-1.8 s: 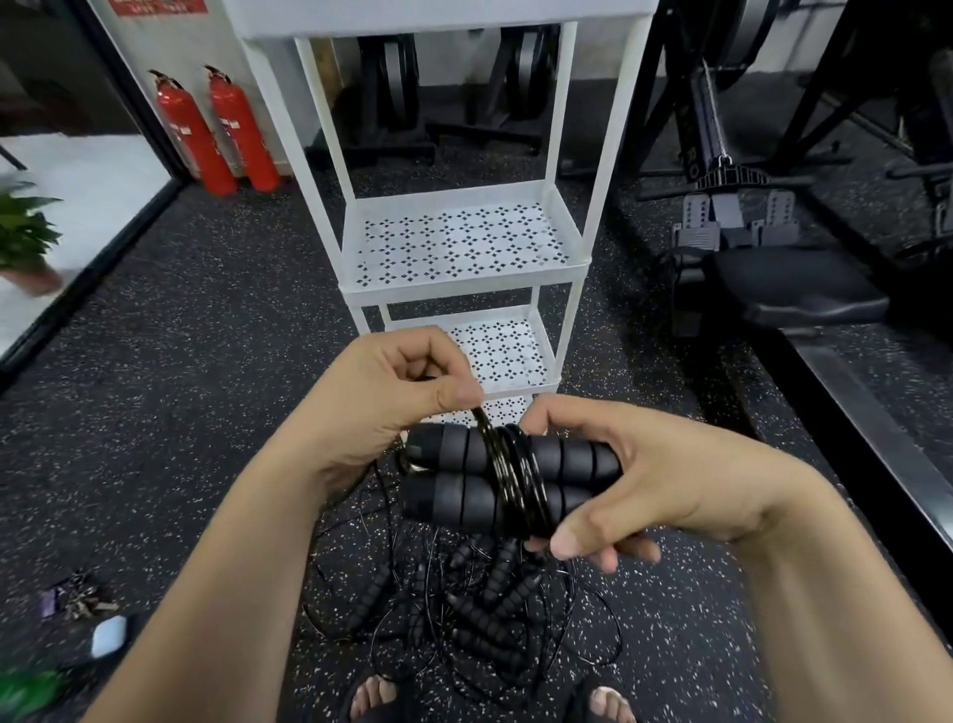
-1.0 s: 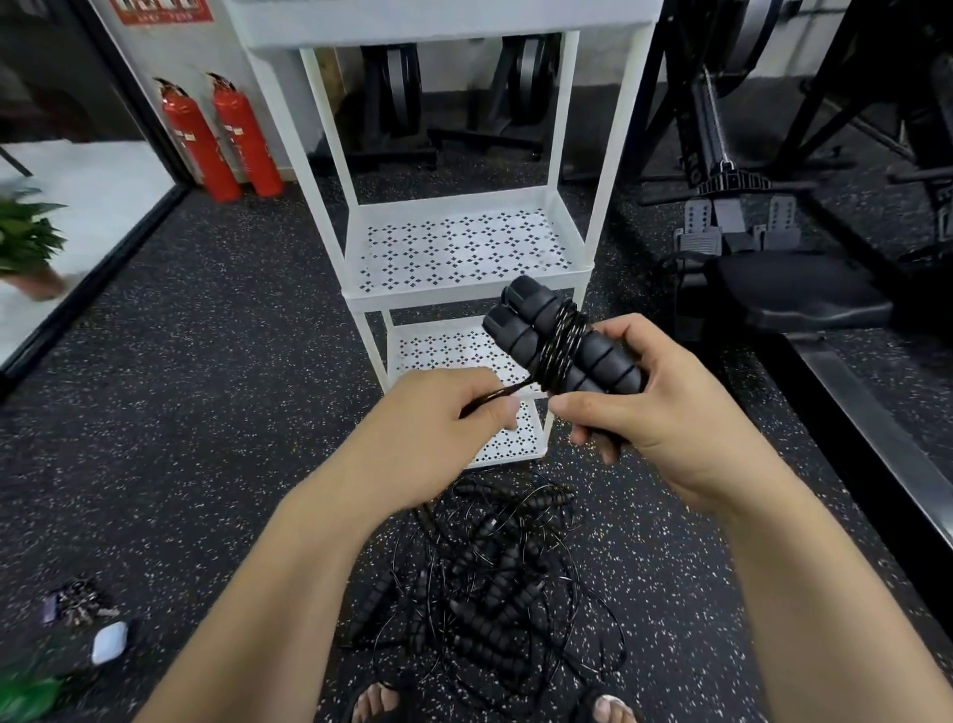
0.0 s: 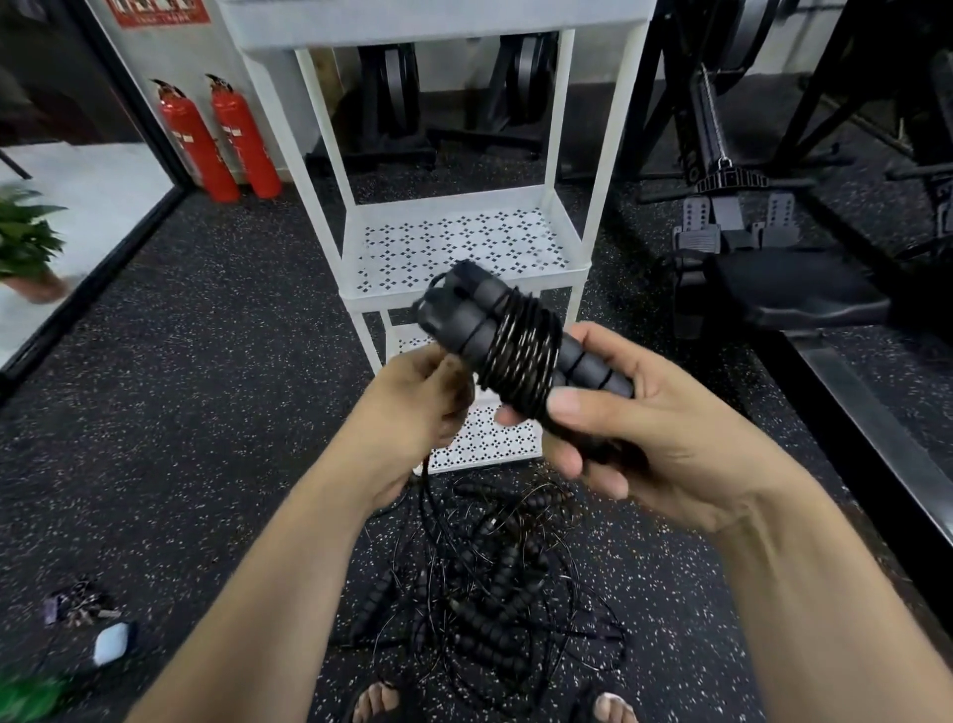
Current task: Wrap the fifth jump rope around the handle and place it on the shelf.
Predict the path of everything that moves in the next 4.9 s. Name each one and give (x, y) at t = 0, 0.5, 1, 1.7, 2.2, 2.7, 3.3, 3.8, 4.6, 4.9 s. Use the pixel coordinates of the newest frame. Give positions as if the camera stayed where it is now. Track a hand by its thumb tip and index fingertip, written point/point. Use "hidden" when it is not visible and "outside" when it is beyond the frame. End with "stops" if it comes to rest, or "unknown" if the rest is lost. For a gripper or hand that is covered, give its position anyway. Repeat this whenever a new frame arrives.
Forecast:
black jump rope with foam handles: (521, 353) (566, 328) (487, 441) (526, 327) (540, 372) (480, 471) (508, 320) (559, 303) (545, 312) (553, 315)
left hand: (465, 369)/(488, 392) (560, 428)/(545, 468) (498, 399)/(479, 407) (512, 390)/(521, 418) (527, 419)/(514, 442) (468, 404)/(456, 393) (492, 368)/(494, 357) (527, 392)/(502, 368) (486, 356)/(463, 336) (485, 346)/(461, 318)
right hand: (553, 420)/(528, 369) (569, 383)/(585, 340) (532, 480)/(514, 438) (551, 403)/(550, 351) (558, 425)/(571, 381) (540, 516)/(517, 465) (534, 374)/(521, 342) (554, 361)/(592, 327) (512, 370)/(560, 359) (510, 381)/(561, 370)

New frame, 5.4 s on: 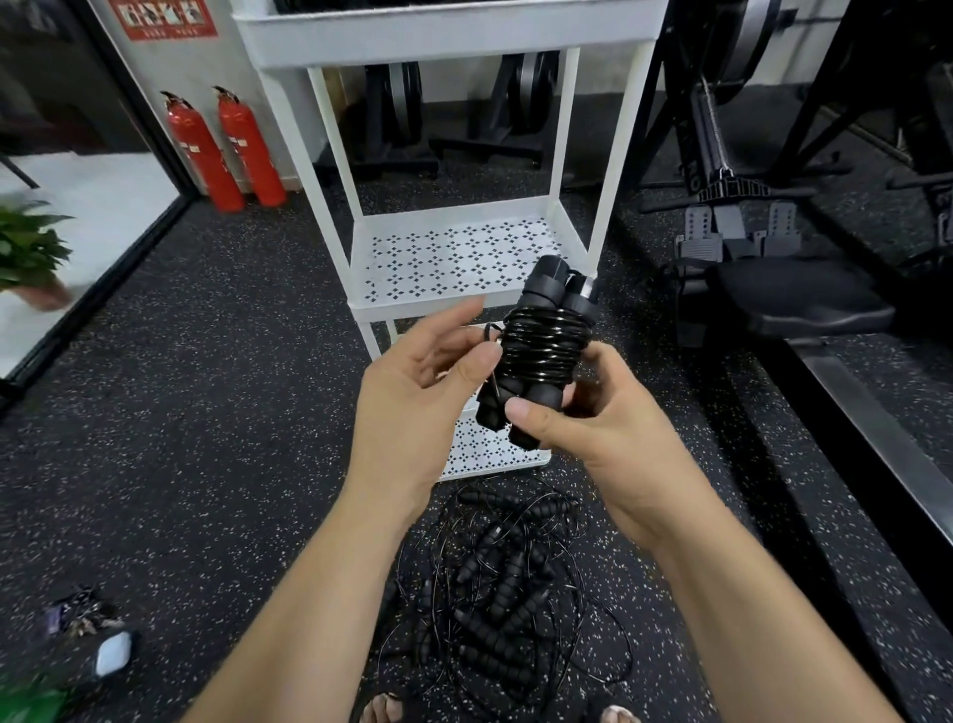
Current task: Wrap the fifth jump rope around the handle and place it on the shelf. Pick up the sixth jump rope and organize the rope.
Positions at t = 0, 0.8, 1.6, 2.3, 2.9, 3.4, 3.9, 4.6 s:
black jump rope with foam handles: (541, 347) (539, 354) (463, 226) (419, 229) (357, 227) (367, 244) (377, 261) (377, 261)
left hand: (492, 351)/(475, 306) (485, 366)/(503, 336) (506, 236)/(448, 187) (440, 240)/(402, 194) (392, 267)/(355, 211) (418, 261)/(375, 205) (491, 401)/(496, 391) (515, 583)/(505, 570)
right hand: (513, 412)/(545, 345) (551, 363)/(541, 352) (526, 204)/(517, 207) (537, 307)/(506, 270) (542, 319)/(501, 270) (536, 320)/(511, 259) (558, 400)/(544, 370) (551, 568)/(550, 570)

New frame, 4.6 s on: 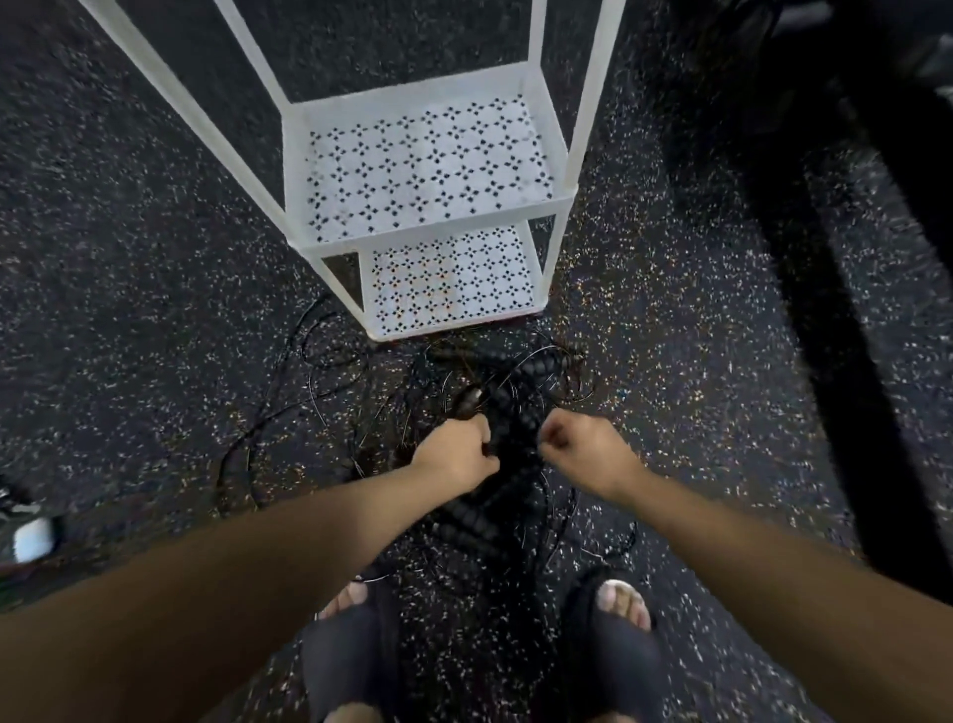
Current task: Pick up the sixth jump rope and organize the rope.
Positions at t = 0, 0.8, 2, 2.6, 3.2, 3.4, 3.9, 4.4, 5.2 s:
black jump rope with foam handles: hidden (506, 425) (721, 130) hidden (459, 180) (613, 70) hidden outside outside
left hand: (495, 460)/(484, 445) (510, 428)/(495, 427) (455, 326)/(460, 342) unknown
right hand: (544, 445)/(542, 447) (514, 447)/(524, 436) (695, 145)/(712, 97) unknown

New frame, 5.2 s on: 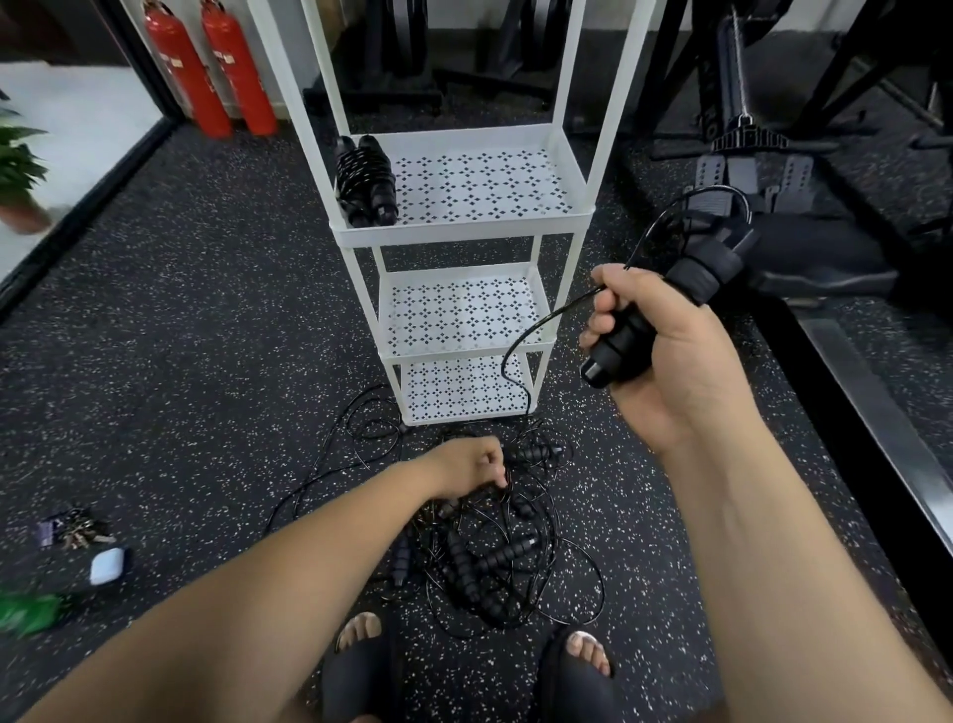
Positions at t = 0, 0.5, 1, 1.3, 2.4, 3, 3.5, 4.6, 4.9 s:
black jump rope with foam handles: (667, 306) (636, 336) (548, 371) (565, 354) (647, 315) (758, 307) (707, 363) (591, 348) (661, 317)
left hand: (506, 473)/(497, 478) (500, 390)/(497, 400) (495, 311)/(497, 327) (486, 323)/(511, 342) (531, 540)/(530, 549) (496, 475)/(496, 485) (493, 374)/(504, 379) (495, 402)/(530, 400) (529, 467)/(525, 465)
right hand: (599, 278)/(599, 277) (576, 310)/(583, 306) (492, 358)/(497, 361) (508, 347)/(519, 364) (583, 297)/(594, 304) (700, 248)/(706, 264) (669, 317)/(666, 334) (535, 343)/(547, 342) (598, 299)/(619, 307)

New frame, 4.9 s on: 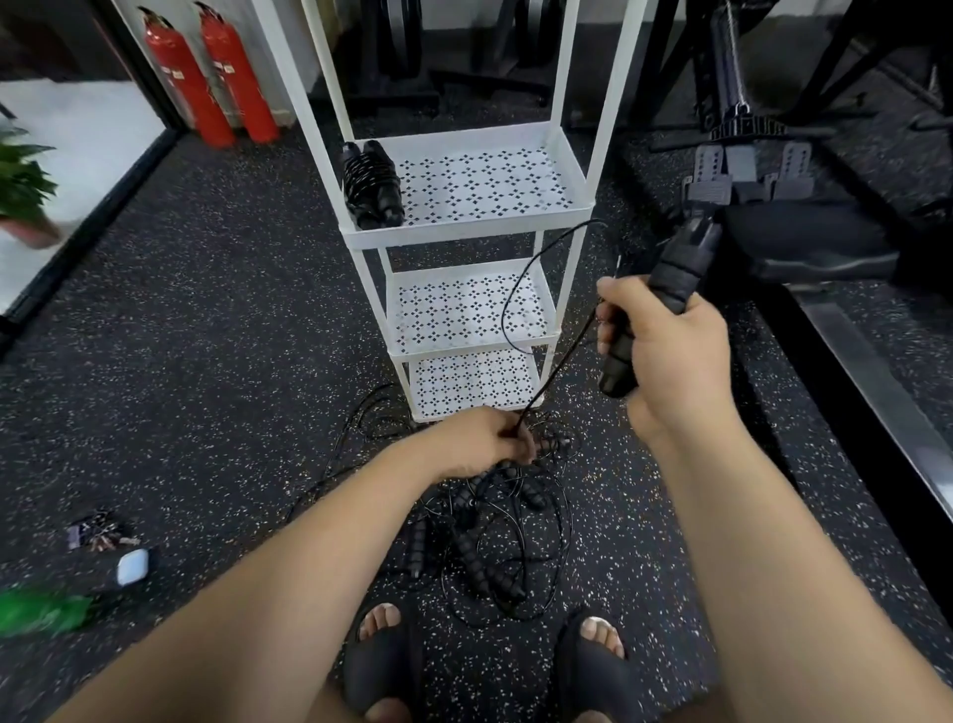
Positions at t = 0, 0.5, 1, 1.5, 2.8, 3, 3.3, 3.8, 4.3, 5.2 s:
black jump rope with foam handles: (661, 304) (726, 299) (621, 347) (603, 335) (717, 307) (701, 323) (602, 351) (581, 346) (694, 310) (585, 343)
left hand: (539, 455)/(535, 453) (507, 419)/(500, 437) (523, 324)/(541, 337) (532, 329)/(546, 340) (451, 448)/(448, 452) (463, 410)/(464, 410) (499, 354)/(508, 355) (506, 358)/(523, 347) (458, 352)/(462, 357) (530, 327)/(530, 318)
right hand: (600, 289)/(620, 296) (669, 260)/(681, 271) (570, 316)/(576, 324) (549, 312)/(560, 320) (665, 268)/(677, 280) (654, 282)/(660, 290) (551, 327)/(561, 331) (533, 323)/(544, 331) (652, 264)/(658, 276) (535, 316)/(545, 320)

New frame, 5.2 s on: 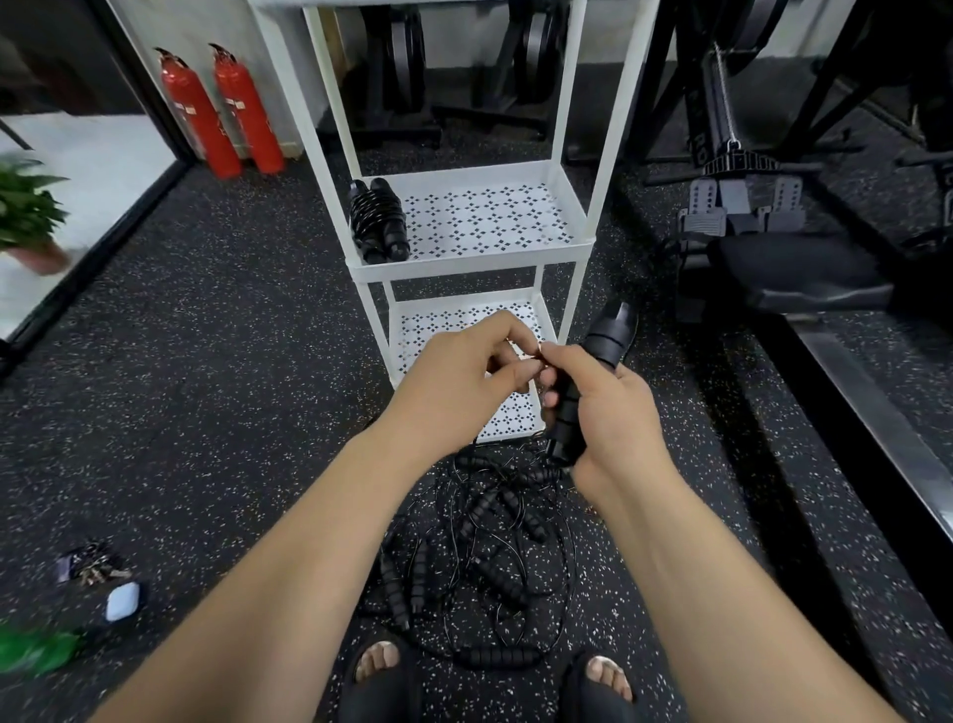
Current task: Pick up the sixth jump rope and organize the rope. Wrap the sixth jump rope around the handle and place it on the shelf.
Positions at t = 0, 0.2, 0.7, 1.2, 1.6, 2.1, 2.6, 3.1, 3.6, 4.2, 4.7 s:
black jump rope with foam handles: (590, 380) (629, 357) (729, 338) (648, 355) (558, 381) (552, 375) (631, 342) (645, 346) (571, 388) (526, 370) (522, 364)
left hand: (535, 364)/(535, 355) (517, 404)/(518, 402) (470, 428)/(467, 434) (484, 365)/(492, 371) (532, 311)/(537, 306) (523, 295)/(524, 292) (534, 492)/(510, 455) (572, 498)/(558, 479) (553, 398)/(543, 385) (508, 340)/(519, 343) (509, 329)/(521, 331)
right hand: (539, 353)/(550, 357) (579, 325)/(592, 332) (682, 288)/(690, 299) (596, 328)/(603, 327) (513, 376)/(519, 373) (495, 372)/(507, 367) (574, 328)/(590, 329) (593, 323)/(610, 322) (614, 305)/(570, 335) (544, 318)/(524, 319) (541, 315)/(524, 299)

